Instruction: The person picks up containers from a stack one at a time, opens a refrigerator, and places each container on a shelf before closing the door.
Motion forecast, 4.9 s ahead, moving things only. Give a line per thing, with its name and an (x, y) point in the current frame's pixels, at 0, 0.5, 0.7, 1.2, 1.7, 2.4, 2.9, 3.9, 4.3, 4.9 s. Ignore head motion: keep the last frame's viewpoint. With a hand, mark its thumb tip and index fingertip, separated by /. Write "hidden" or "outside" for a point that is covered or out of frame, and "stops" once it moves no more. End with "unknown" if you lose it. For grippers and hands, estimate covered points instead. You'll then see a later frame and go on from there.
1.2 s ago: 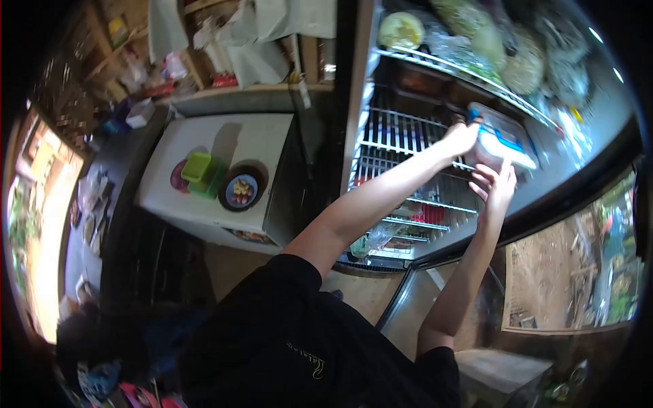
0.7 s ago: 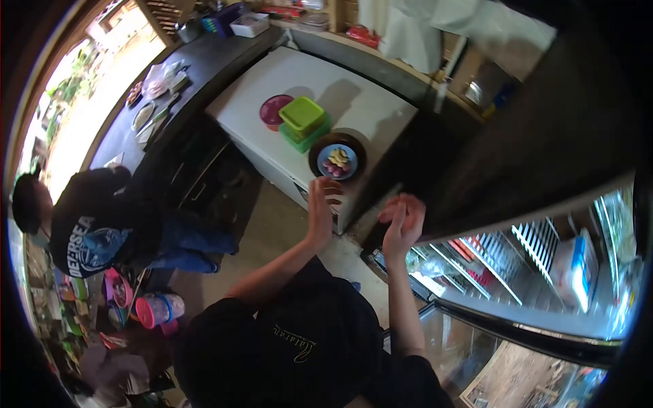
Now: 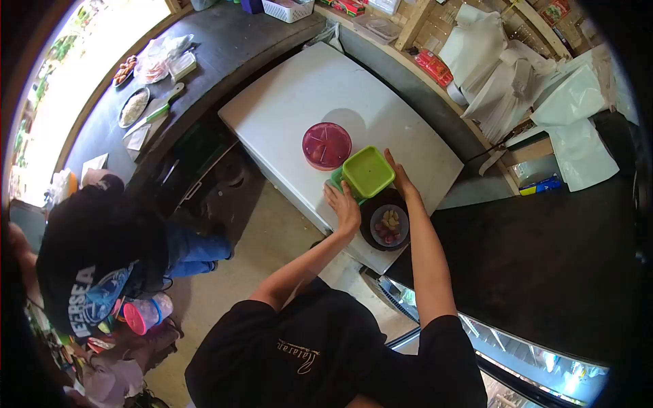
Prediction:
stack of lime and teal containers: (364, 175) (379, 165) (399, 179) (451, 350) (491, 389) (551, 353) (553, 331) hidden hidden hidden
round magenta container: (326, 146) (326, 146) (326, 146) (326, 146) (326, 146) (326, 146) (326, 146) (326, 146) (326, 144) (401, 234)
left hand: (344, 183)/(328, 184) (357, 176)/(348, 167) (372, 187)/(372, 169) (431, 345)/(433, 326) (494, 379)/(486, 371) (569, 340)/(560, 331) (569, 323)/(557, 315) (301, 154)/(294, 154) (311, 145)/(306, 143) (388, 226)/(387, 217)
right hand: (387, 151)/(380, 171) (407, 147)/(392, 151) (431, 170)/(409, 169) (469, 357)/(466, 337) (502, 396)/(494, 384) (565, 355)/(562, 337) (563, 333)/(557, 316) (369, 176)/(371, 169) (337, 147)/(345, 153) (412, 257)/(418, 243)

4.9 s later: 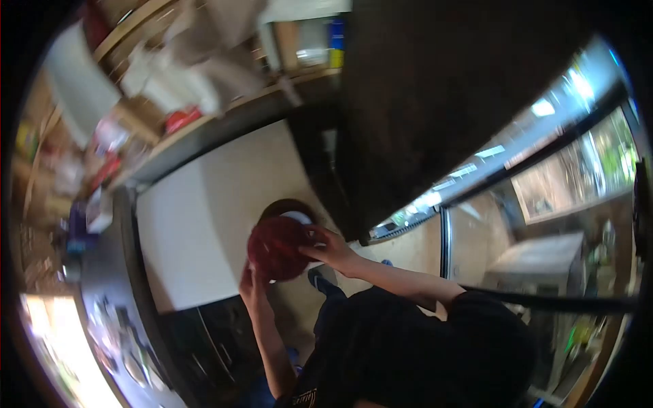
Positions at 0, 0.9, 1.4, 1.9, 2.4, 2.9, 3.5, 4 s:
round magenta container: (280, 248) (448, 145) (435, 144) (455, 145) (455, 145) (455, 145) hidden hidden
glass refrigerator door: (541, 224) (541, 224) (541, 224) (541, 224) (586, 257) (582, 247) (521, 159) (480, 197)
left hand: (256, 265)/(258, 254) (438, 145)/(442, 152) (429, 141)/(415, 148) (433, 238)/(426, 230) (418, 227)/(413, 212) (411, 236)/(408, 221) (360, 259)/(355, 254) (346, 290)/(342, 295)
right hand: (302, 250)/(304, 228) (464, 137)/(461, 132) (448, 137)/(448, 134) (502, 296)/(504, 308) (554, 310)/(553, 311) (491, 286)/(521, 295) (449, 205)/(479, 211) (444, 200)/(470, 200)

